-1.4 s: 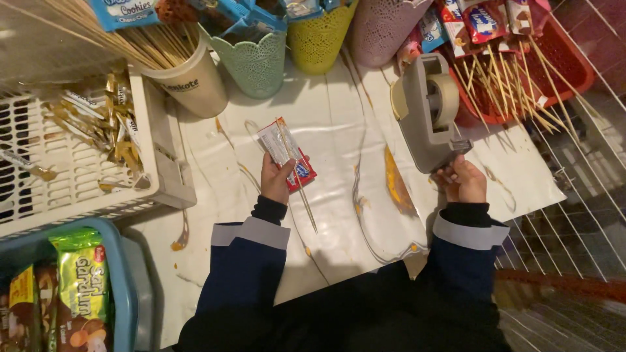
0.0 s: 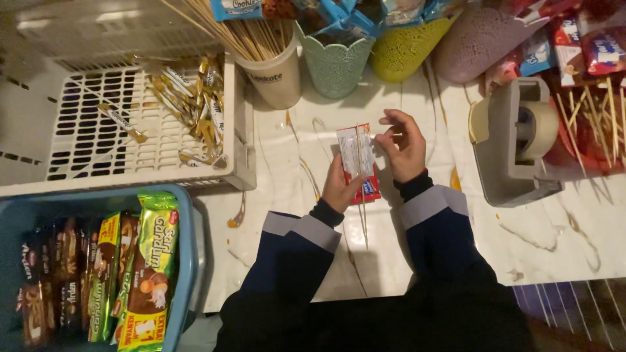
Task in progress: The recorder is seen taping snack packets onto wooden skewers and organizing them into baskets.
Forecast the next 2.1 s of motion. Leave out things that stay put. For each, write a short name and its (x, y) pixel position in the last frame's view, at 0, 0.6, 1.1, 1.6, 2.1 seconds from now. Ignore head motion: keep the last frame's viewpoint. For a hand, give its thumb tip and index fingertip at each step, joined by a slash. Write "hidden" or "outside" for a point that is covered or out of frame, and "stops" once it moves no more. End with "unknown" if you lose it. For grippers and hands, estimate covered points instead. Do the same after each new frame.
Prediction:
left hand: (365, 176)/(355, 150) (372, 188)/(363, 152) (372, 193)/(363, 151) (370, 184)/(362, 149) (370, 183)/(362, 150)
right hand: (375, 139)/(382, 122) (365, 152)/(408, 111) (362, 156)/(405, 114) (377, 146)/(400, 123) (378, 154)/(379, 149)

